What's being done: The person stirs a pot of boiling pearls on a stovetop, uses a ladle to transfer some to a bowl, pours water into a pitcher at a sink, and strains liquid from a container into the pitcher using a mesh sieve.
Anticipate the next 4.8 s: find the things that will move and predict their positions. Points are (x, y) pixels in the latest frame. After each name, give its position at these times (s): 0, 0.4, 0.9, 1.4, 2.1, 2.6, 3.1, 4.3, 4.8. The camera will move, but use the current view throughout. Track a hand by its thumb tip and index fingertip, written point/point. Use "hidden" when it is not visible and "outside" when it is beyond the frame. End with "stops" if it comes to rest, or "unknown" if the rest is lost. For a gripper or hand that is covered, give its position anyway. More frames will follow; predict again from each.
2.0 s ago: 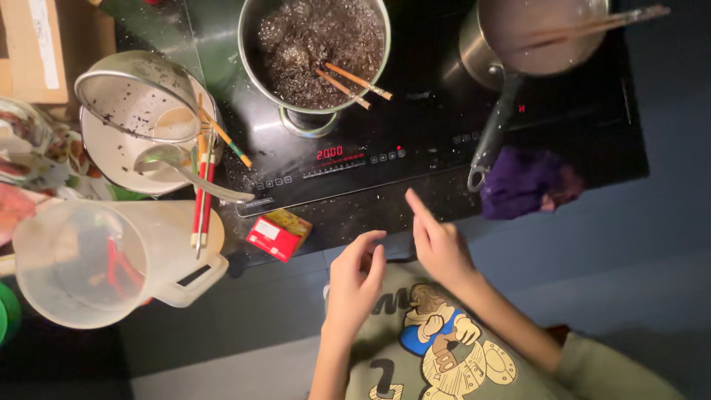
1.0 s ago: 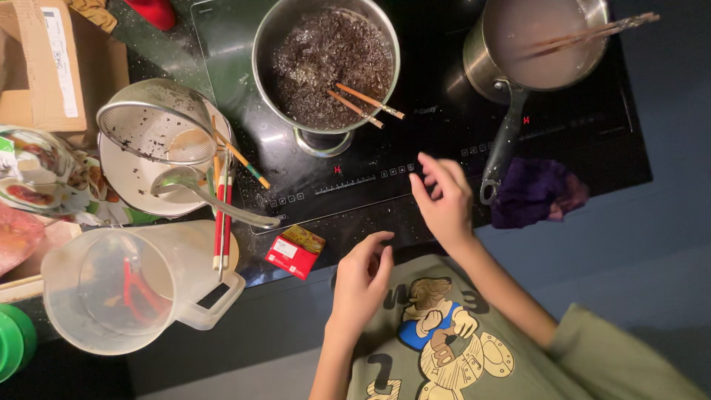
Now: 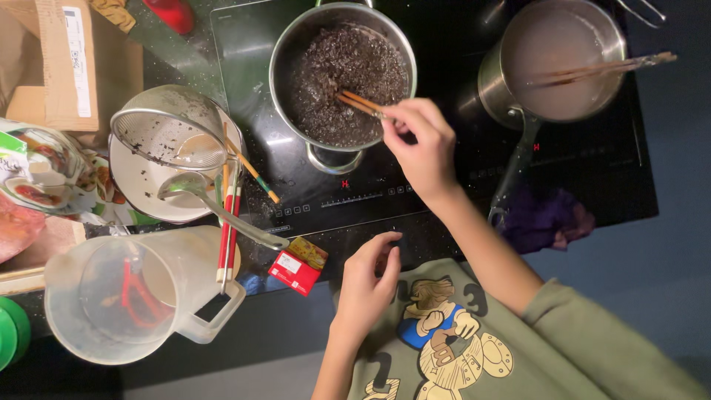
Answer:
pair of wooden chopsticks: (367, 107) (348, 85) (386, 130) (402, 117) (350, 100) (400, 100) (389, 127) (456, 90) (405, 133)
left hand: (397, 250)/(398, 237) (400, 240)/(402, 226) (405, 238)/(405, 222) (398, 237)/(399, 221) (396, 236)/(396, 220) (395, 235)/(397, 221) (395, 234)/(396, 218) (387, 228)/(388, 213) (391, 239)/(389, 223)
right hand: (386, 121)/(385, 110) (347, 90)/(347, 80) (388, 128)/(391, 124) (407, 109)/(401, 111) (362, 93)/(352, 96) (408, 97)/(402, 103) (403, 116)/(397, 130) (484, 70)/(470, 97) (408, 156)/(409, 135)

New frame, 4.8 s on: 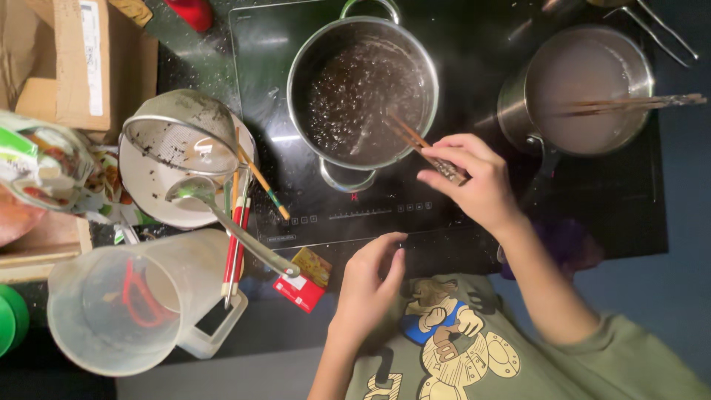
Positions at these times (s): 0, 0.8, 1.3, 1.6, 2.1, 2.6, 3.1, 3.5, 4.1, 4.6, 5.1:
pair of wooden chopsticks: (423, 147) (398, 134) stops
steel ladle: (232, 227) (232, 227) (236, 241) (266, 242) (431, 175) (421, 162) (430, 160) (443, 162) (427, 175) (417, 167) (399, 168)
left hand: (403, 254)/(401, 237) (337, 321)/(328, 306) (288, 360)/(282, 340) (300, 370)/(299, 347) (374, 319)/(378, 300) (395, 285)/(398, 264) (398, 278)/(400, 258) (397, 276)/(399, 256) (398, 273)/(400, 253) (396, 270)/(397, 250) (387, 298)/(385, 277)
right hand: (425, 171)/(428, 150) (306, 282)/(282, 228) (264, 255)/(230, 266) (297, 274)/(280, 282) (478, 195)/(465, 203) (454, 174)/(442, 179) (473, 174)/(465, 176) (484, 188)/(475, 198) (444, 222)/(437, 221) (448, 180)/(441, 173) (430, 204)/(437, 178)

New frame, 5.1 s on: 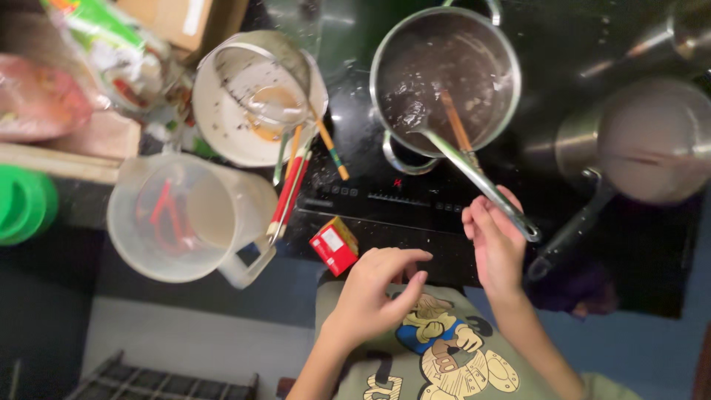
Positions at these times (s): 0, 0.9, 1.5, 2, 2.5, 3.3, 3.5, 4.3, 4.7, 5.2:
steel ladle: (464, 167) (405, 124) stops
clear plastic pitcher: (189, 218) (189, 218) (173, 186) (180, 201) (143, 196) (193, 169) (186, 163) (152, 133) (150, 129) (148, 134)
left hand: (422, 279)/(427, 259) (198, 376)/(199, 353) (128, 334)/(132, 316) (111, 259)/(119, 244) (160, 257)/(198, 167) (217, 233)/(250, 187) (216, 229)/(248, 185) (212, 199)/(250, 166) (214, 196)/(250, 165) (209, 202)/(250, 169)
right hand: (479, 210)/(492, 189) (259, 273)/(297, 223) (262, 210)/(272, 238) (287, 259)/(281, 277) (241, 267)/(227, 295) (231, 231)/(223, 236) (223, 224)/(217, 226) (198, 158)/(205, 170) (199, 141)/(204, 156) (204, 140)/(206, 155)

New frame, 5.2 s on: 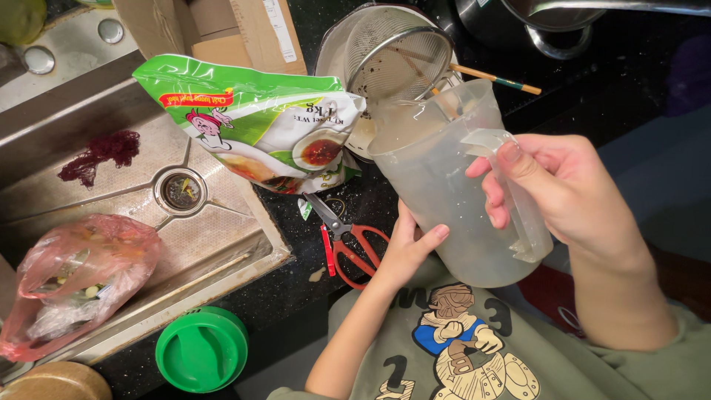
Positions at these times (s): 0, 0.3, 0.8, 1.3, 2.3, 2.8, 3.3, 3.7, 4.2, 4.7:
clear plastic pitcher: (454, 183) (462, 190) (472, 196) (486, 201) (460, 197) (473, 246) (465, 257) (460, 240) (453, 264) (306, 319)
left hand: (445, 229)/(422, 179) (448, 236)/(427, 186) (447, 239)/(430, 191) (433, 235)/(436, 191) (452, 271)/(416, 193) (469, 301)/(416, 214) (463, 296)/(420, 228) (454, 308)/(400, 220) (450, 311)/(404, 241) outside/(241, 325)
right hand: (508, 147)/(477, 172) (497, 139)/(467, 167) (482, 124)/(447, 160) (476, 109)/(419, 142) (564, 210)/(496, 229) (570, 332)/(535, 318) (538, 325)/(504, 302) (546, 340)/(513, 324) (524, 330)/(501, 323) (388, 343)/(397, 349)

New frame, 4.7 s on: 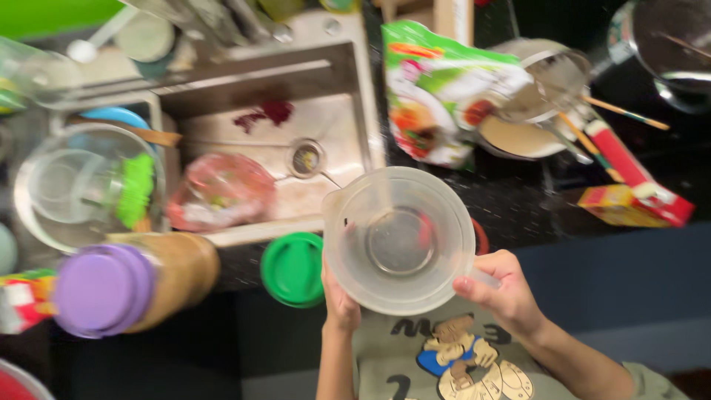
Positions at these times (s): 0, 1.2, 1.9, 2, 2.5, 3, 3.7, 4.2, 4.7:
clear plastic pitcher: (400, 240) (272, 104) (269, 143) (284, 132) (269, 153) (278, 156) (296, 142) (308, 148) (303, 145)
left hand: (357, 290)/(346, 232) (233, 111)/(203, 80) (222, 138)/(210, 122) (218, 153)/(211, 138) (238, 189)/(264, 174) (253, 198)/(285, 187) (247, 201)/(273, 189) (245, 200)/(270, 188) (241, 193)/(267, 178)
right hand: (464, 283)/(466, 298) (286, 110)/(296, 143) (285, 143)/(289, 161) (287, 141)/(299, 163) (259, 164)/(297, 168) (243, 154)/(292, 154) (248, 145)/(297, 146) (256, 142)/(305, 142) (326, 163)/(348, 187)

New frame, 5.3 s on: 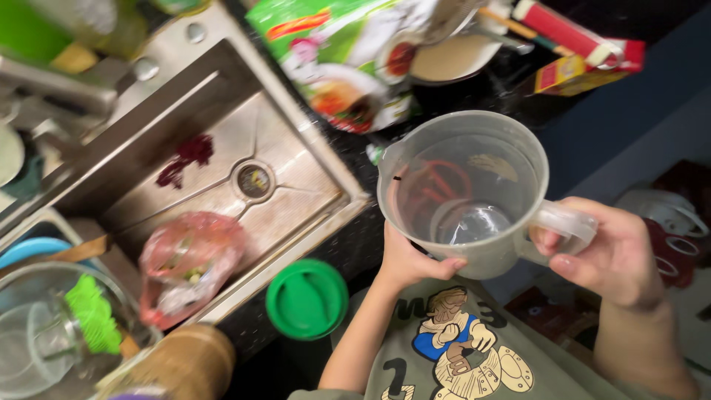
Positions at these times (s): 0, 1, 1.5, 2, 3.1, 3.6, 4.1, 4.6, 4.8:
clear plastic pitcher: (464, 193) outside outside outside (585, 78) (609, 56) stops
left hand: (461, 263)/(408, 167) (468, 99)/(492, 82) (445, 90)/(484, 79) (440, 83)/(486, 68) (534, 162)/(463, 106) (656, 200)/(644, 192) (697, 98)/(702, 95) (705, 155)/(668, 151) (682, 169)/(631, 160)
right hand: (555, 263)/(551, 242) (594, 36)/outside outside outside (569, 154)/(583, 119) (629, 137)/(631, 122) (662, 79)/(652, 76) (563, 26)/(550, 16) (542, 42)/(529, 38)

